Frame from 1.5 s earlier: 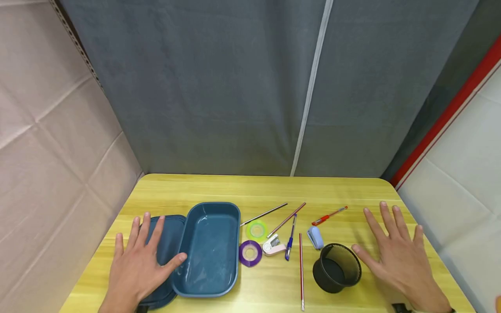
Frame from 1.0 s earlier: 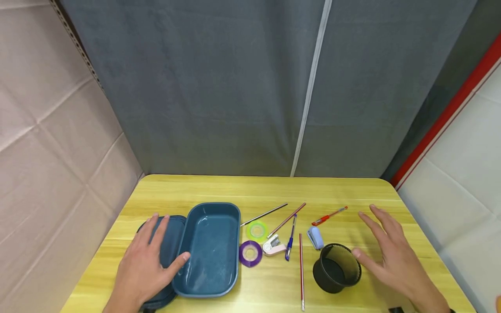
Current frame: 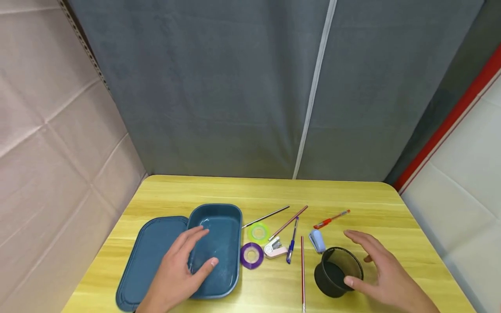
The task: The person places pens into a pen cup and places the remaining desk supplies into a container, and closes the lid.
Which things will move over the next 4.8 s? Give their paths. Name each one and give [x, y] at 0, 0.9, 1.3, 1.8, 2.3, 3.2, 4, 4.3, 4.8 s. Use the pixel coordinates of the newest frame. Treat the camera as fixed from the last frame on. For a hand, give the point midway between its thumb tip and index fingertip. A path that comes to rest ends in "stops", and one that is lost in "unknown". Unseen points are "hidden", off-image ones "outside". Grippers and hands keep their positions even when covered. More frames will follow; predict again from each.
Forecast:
left hand: [212, 247] [247, 256] [261, 264] [274, 273] [286, 282] [304, 289] [311, 284] [313, 284] [308, 283]
right hand: [346, 257] [339, 270] [336, 271] [337, 268] stops

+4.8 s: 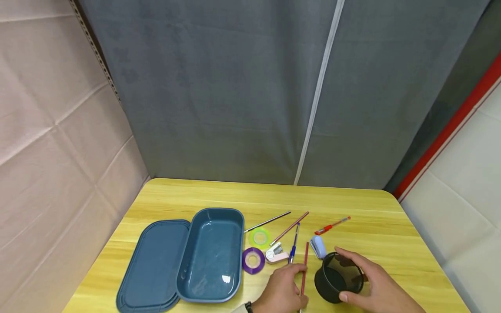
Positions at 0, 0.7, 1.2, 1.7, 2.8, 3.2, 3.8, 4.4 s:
red pencil: [304, 278] [302, 278] [300, 277] [301, 275] [298, 259] [295, 255] [309, 256] [318, 260]
left hand: [309, 288] [305, 289] [303, 291] [303, 289] [287, 260] [285, 252] [303, 246] [315, 250]

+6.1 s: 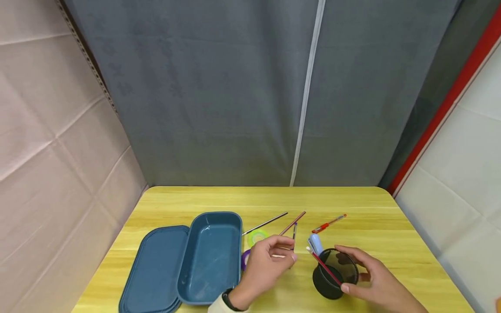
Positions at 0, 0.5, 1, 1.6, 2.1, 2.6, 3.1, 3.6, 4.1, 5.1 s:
dark pencil: [265, 223] [265, 223] [265, 223] [265, 223] [268, 234] [268, 235] [269, 239] [270, 245] [271, 241] [274, 230]
left hand: [297, 251] [276, 234] [275, 216] [273, 217] [276, 221] [274, 226] [271, 231] [270, 233] [273, 232] [277, 224]

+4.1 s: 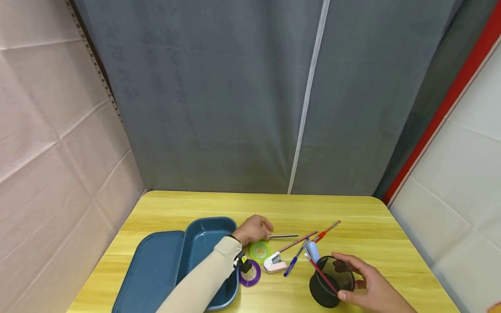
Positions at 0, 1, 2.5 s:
dark pencil: [273, 237] [274, 226] [286, 217]
left hand: [270, 237] [274, 229] [277, 210]

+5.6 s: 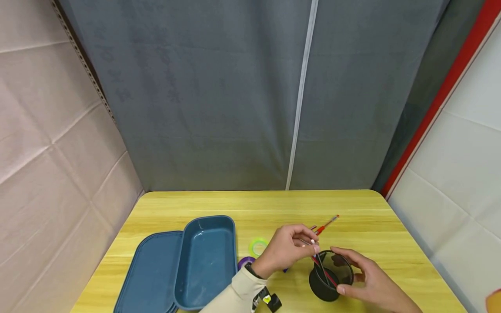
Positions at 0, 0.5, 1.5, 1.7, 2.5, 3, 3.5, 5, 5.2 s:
red pencil: [314, 228] [314, 228] [314, 228] [314, 228] [314, 228] [314, 228] [295, 239] [293, 236] [293, 234]
left hand: [321, 247] [313, 239] [296, 229] [295, 229] [292, 237] stops

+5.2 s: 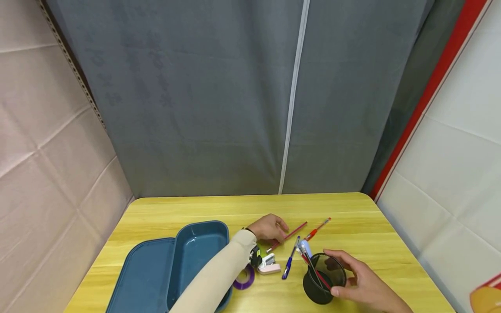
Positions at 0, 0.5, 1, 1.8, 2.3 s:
red pencil: [287, 237] [291, 232] [293, 226] [301, 224] [301, 219]
left hand: [286, 241] [290, 237] [292, 232] [292, 220] [290, 213]

